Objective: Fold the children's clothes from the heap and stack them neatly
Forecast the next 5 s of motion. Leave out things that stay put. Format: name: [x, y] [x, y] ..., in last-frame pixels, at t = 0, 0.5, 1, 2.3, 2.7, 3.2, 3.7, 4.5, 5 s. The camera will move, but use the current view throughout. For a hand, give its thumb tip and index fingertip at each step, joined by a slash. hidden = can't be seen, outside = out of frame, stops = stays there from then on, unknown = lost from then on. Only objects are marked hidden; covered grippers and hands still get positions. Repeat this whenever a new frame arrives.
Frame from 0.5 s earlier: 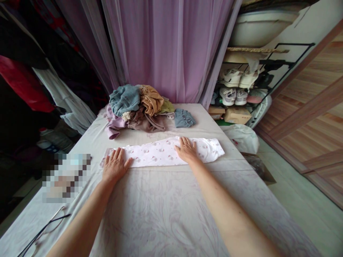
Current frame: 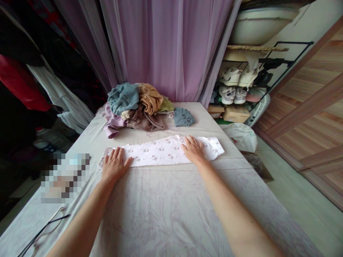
pale pink patterned children's pants: [163, 151] [163, 152] [167, 151] [168, 153] [168, 152] [176, 151] [185, 149] stops
left hand: [129, 158]/[122, 149] [129, 158]/[122, 149] [120, 158]/[114, 153] [110, 160]/[104, 159] [106, 160]/[106, 160] [134, 147]/[129, 141] [172, 149]/[171, 147] [147, 142]/[149, 139] [154, 143]/[151, 145]
right hand: [183, 144]/[185, 138] [196, 147]/[197, 141] [191, 155]/[189, 150] [193, 158]/[191, 154] [193, 158]/[191, 154] [194, 157]/[191, 152] [195, 156]/[191, 150] [189, 156]/[184, 150] [175, 162]/[172, 155]

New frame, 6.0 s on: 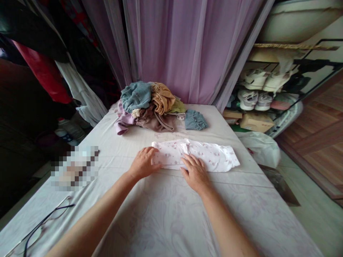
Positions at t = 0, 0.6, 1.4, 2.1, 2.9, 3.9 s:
pale pink patterned children's pants: [194, 153] [194, 154] [193, 153] [194, 153] [182, 154] [170, 151]
left hand: [160, 162]/[158, 152] [151, 164]/[157, 159] [173, 151]/[168, 143] [155, 152]/[151, 145] [144, 145]/[143, 146] [145, 157]/[145, 150]
right hand: [182, 167]/[180, 160] [182, 167]/[180, 160] [182, 168]/[180, 159] [184, 166]/[181, 160] [197, 165]/[192, 157] [163, 156]/[167, 158]

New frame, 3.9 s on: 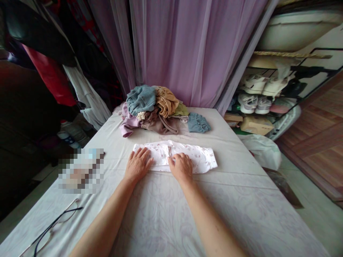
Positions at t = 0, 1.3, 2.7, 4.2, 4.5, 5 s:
left hand: [152, 158]/[150, 151] [124, 158]/[124, 144] [145, 164]/[147, 155] [122, 152]/[123, 151] [128, 161]/[130, 154] [132, 169]/[134, 159]

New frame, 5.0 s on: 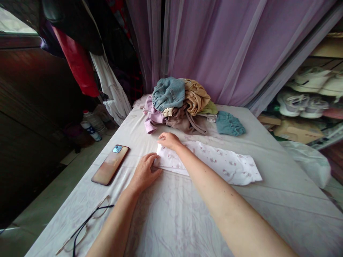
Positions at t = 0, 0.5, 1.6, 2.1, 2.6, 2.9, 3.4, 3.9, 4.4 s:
pale pink patterned children's pants: [206, 160] [206, 160] [205, 161] [206, 161] [206, 161] [206, 161] [205, 158] [221, 163] [229, 161]
left hand: [158, 169]/[160, 158] [158, 167]/[158, 161] [160, 166]/[159, 166] [159, 163]/[160, 163] [159, 165]/[157, 166] [158, 163]/[156, 164] [157, 160]/[152, 161] [180, 149]/[171, 144] [226, 155]/[217, 147]
right hand: [159, 142]/[158, 140] [164, 146]/[161, 142] [160, 141]/[157, 137] [158, 153]/[154, 147] [161, 154]/[158, 145] [172, 155]/[173, 144] [194, 167]/[188, 164] [203, 157]/[195, 151] [237, 156]/[231, 152]

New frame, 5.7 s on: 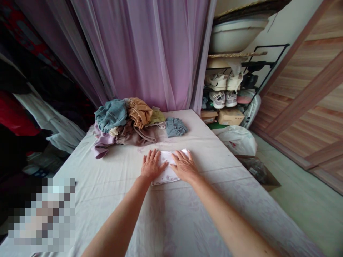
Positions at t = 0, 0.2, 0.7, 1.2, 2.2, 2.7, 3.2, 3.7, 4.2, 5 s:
pale pink patterned children's pants: [169, 166] [169, 165] [170, 164] [169, 162] [195, 122] [195, 124] stops
left hand: [165, 162]/[159, 152] [160, 164]/[154, 153] [162, 176]/[156, 162] [155, 172]/[152, 161] [149, 173]/[150, 165] [149, 173]/[151, 166] [149, 172]/[151, 167] [149, 172]/[151, 167] [150, 173]/[153, 169] [149, 194]/[150, 180]
right hand: [171, 163]/[170, 155] [181, 157]/[180, 150] [183, 159]/[188, 159] [183, 152]/[183, 153] [197, 124]/[201, 123] [198, 126]/[197, 128] [196, 130]/[196, 130] [195, 132]/[194, 134] [187, 148]/[188, 146] [189, 174]/[184, 171]

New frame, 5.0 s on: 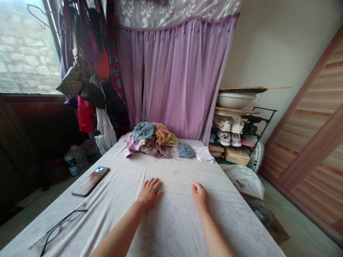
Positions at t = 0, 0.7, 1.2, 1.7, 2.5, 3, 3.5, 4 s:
left hand: [161, 192]/[162, 183] [155, 194]/[156, 186] [153, 194]/[155, 186] [152, 195]/[155, 186] [155, 180]/[155, 173] [155, 180]/[154, 173] [156, 176]/[157, 168] [170, 151]/[171, 149]
right hand: [194, 187]/[189, 185] [194, 190]/[190, 188] [193, 190]/[189, 188] [184, 180]/[180, 178] [182, 175]/[179, 176] [186, 168]/[185, 169] [192, 167]/[189, 166] [193, 168]/[192, 167]

